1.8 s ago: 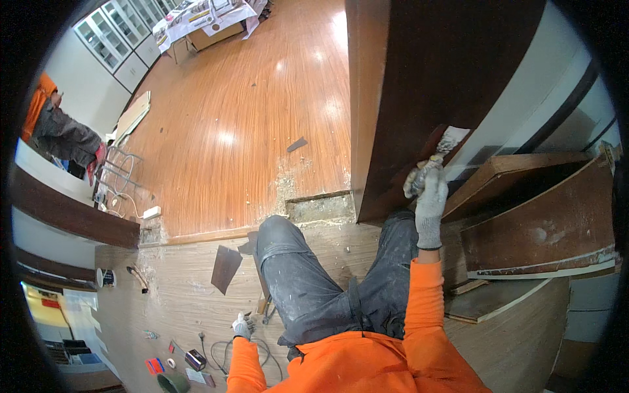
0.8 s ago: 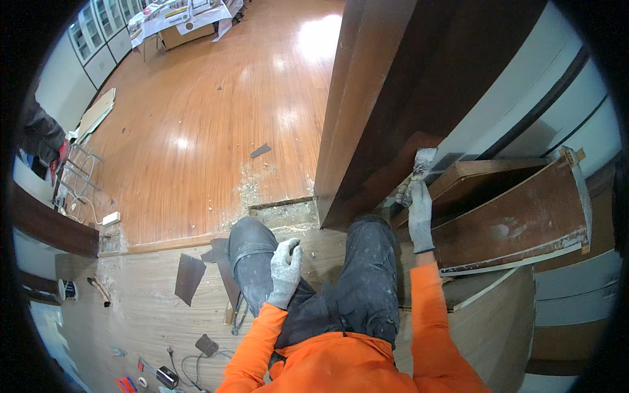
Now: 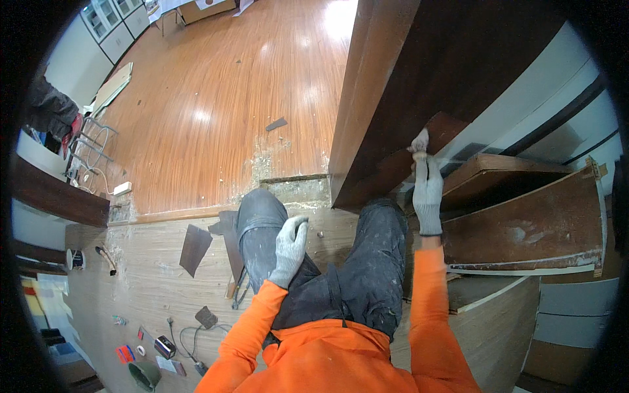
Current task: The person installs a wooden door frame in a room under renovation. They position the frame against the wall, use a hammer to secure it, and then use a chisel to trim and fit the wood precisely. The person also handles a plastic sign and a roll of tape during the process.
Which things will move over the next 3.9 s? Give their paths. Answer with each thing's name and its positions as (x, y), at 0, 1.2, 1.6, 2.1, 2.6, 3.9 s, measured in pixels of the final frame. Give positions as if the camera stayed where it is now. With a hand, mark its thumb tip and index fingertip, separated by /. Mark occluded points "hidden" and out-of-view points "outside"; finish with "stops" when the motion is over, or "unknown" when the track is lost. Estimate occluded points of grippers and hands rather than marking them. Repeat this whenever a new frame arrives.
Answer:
metal putty knife: (420, 145) (417, 146) (420, 148) (422, 144) (403, 153) (382, 173)
curved dark veneer strip: (432, 136) (440, 134) (440, 134) (441, 134) (330, 255) (330, 255)
left hand: (304, 224)/(304, 218) (393, 166)/(354, 110) (376, 144)/(355, 105) (372, 138)/(359, 102) (351, 135)/(347, 106) (351, 173)/(346, 151)
right hand: (422, 160)/(418, 159) (415, 153)/(409, 158) (420, 152)/(413, 157) (420, 150)/(412, 155) (417, 163)/(410, 168) (389, 186)/(390, 187)

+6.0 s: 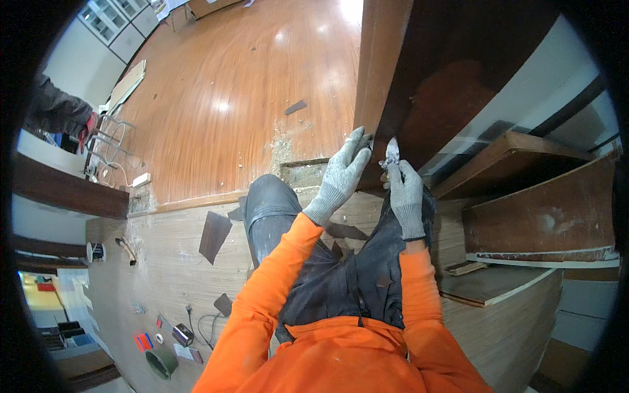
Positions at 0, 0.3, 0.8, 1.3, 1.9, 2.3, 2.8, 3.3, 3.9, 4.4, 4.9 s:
metal putty knife: (392, 155) (401, 135) (394, 150) (415, 155) (404, 158) (396, 164) (398, 156) (406, 159) (407, 156) (434, 140) (429, 132)
left hand: (366, 150)/(361, 130) (357, 156)/(354, 145) (380, 168)/(373, 154) (373, 169)/(365, 156) (378, 167)/(366, 150) (371, 161)/(363, 150) (370, 165)/(365, 151) (374, 164)/(365, 148) (387, 167)/(373, 146) (393, 176)/(378, 151) (403, 173)/(380, 148)
right hand: (393, 165)/(388, 172) (403, 149)/(397, 160) (396, 156)/(388, 162) (421, 164)/(417, 169) (413, 161)/(416, 158) (407, 171)/(411, 173) (410, 159)/(412, 157) (415, 164)/(416, 159) (414, 160)/(416, 156) (434, 145)/(443, 139) (428, 140)/(438, 130)

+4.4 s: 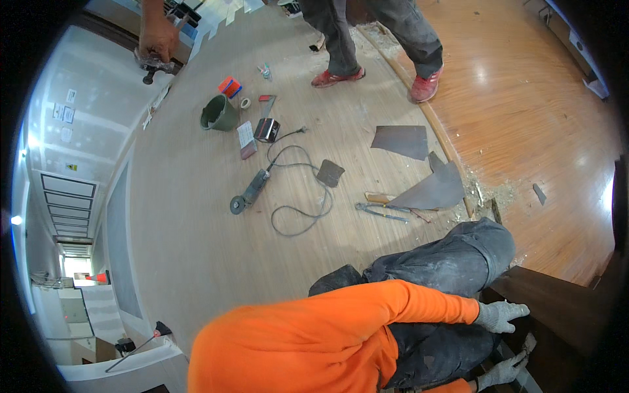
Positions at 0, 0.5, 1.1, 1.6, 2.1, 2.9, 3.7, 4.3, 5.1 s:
large pointed dark veneer sheet: (432, 191) (432, 191) (435, 191) (397, 154) stops
left hand: (508, 328)/(525, 306) (510, 336)/(528, 308) (416, 215)/(419, 191) (369, 141)/(365, 137) (414, 234)/(426, 224) (425, 245)/(436, 241) (309, 250)/(291, 254) unknown
right hand: (525, 348)/(527, 352) (531, 345)/(536, 349) (528, 344)/(531, 347) (527, 343)/(528, 337) (521, 349)/(520, 350) (523, 348)/(521, 342) (526, 352)/(528, 350) (538, 332)/(542, 320) (536, 283)/(543, 280)

